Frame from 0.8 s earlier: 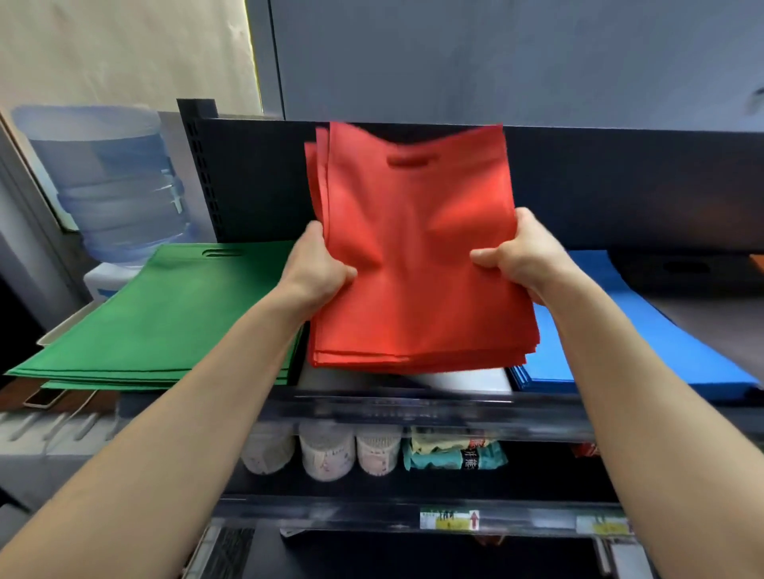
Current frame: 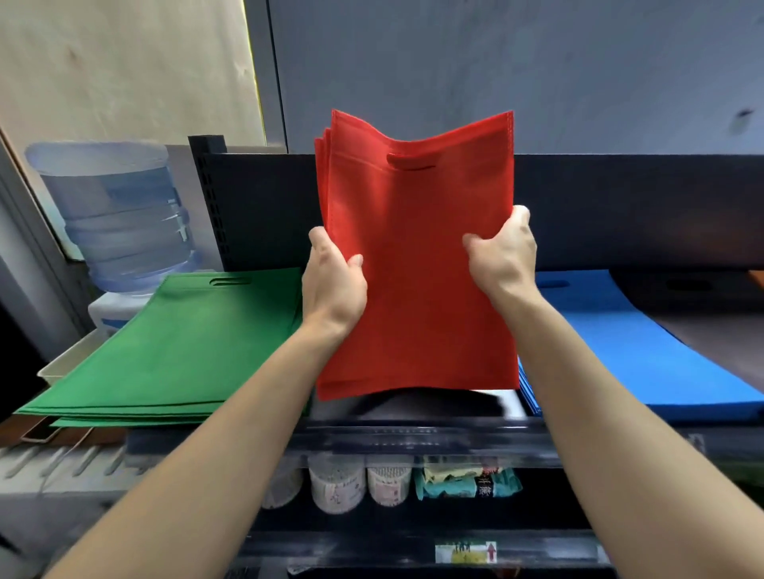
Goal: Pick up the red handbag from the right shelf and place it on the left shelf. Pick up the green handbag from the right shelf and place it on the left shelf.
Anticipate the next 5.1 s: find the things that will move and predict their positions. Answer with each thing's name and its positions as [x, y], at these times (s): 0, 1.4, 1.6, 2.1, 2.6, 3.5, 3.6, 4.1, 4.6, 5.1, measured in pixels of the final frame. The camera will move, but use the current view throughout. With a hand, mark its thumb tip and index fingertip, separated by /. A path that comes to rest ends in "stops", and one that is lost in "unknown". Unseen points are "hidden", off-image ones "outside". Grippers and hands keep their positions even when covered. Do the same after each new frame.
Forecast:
stack of red bags: [417, 260] [405, 223] [409, 319] [407, 338] [396, 341] stops
stack of green bags: [191, 344] [191, 344] [191, 344] [191, 344] [191, 344] [191, 344] [191, 344] [177, 345] [138, 274] [157, 256]
left hand: [352, 249]/[333, 237] [329, 244]/[324, 189] [340, 313]/[339, 296] [346, 338]/[338, 328] [339, 330]/[335, 323] [156, 352]/[94, 339] [160, 348]/[91, 350] [154, 344]/[137, 357] [132, 290]/[115, 278] [148, 281]/[129, 268]
right hand: [472, 230]/[495, 216] [489, 235]/[520, 182] [480, 293]/[483, 281] [471, 329]/[472, 325] [443, 317]/[441, 303] [247, 334]/[292, 319] [246, 336]/[294, 318] [255, 327]/[290, 328] [239, 266]/[275, 249] [267, 257]/[299, 234]

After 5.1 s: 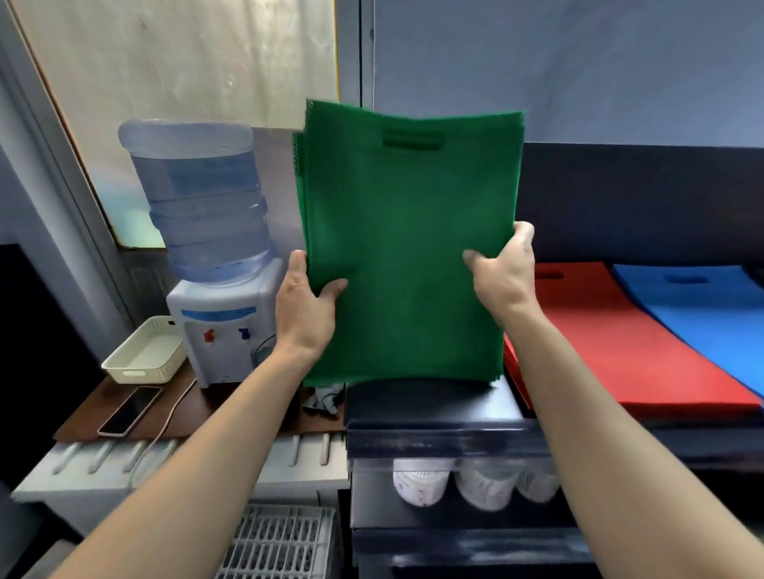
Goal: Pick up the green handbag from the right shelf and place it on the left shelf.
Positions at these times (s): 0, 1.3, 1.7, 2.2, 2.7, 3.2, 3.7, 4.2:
stack of green bags: [406, 251] [414, 216] [413, 229] [416, 232] [413, 238] [416, 238] [419, 246] [406, 340]
left hand: [345, 276]/[321, 261] [341, 276]/[337, 199] [344, 284]/[337, 214] [346, 283]/[293, 216] [337, 282]/[327, 195] [343, 285]/[331, 210] [347, 258]/[349, 223] [343, 343]/[345, 327]
right hand: [468, 252]/[498, 228] [473, 242]/[519, 191] [467, 266]/[518, 209] [469, 265]/[526, 207] [469, 266]/[512, 209] [466, 275]/[532, 204] [483, 234]/[520, 178] [454, 335]/[465, 326]

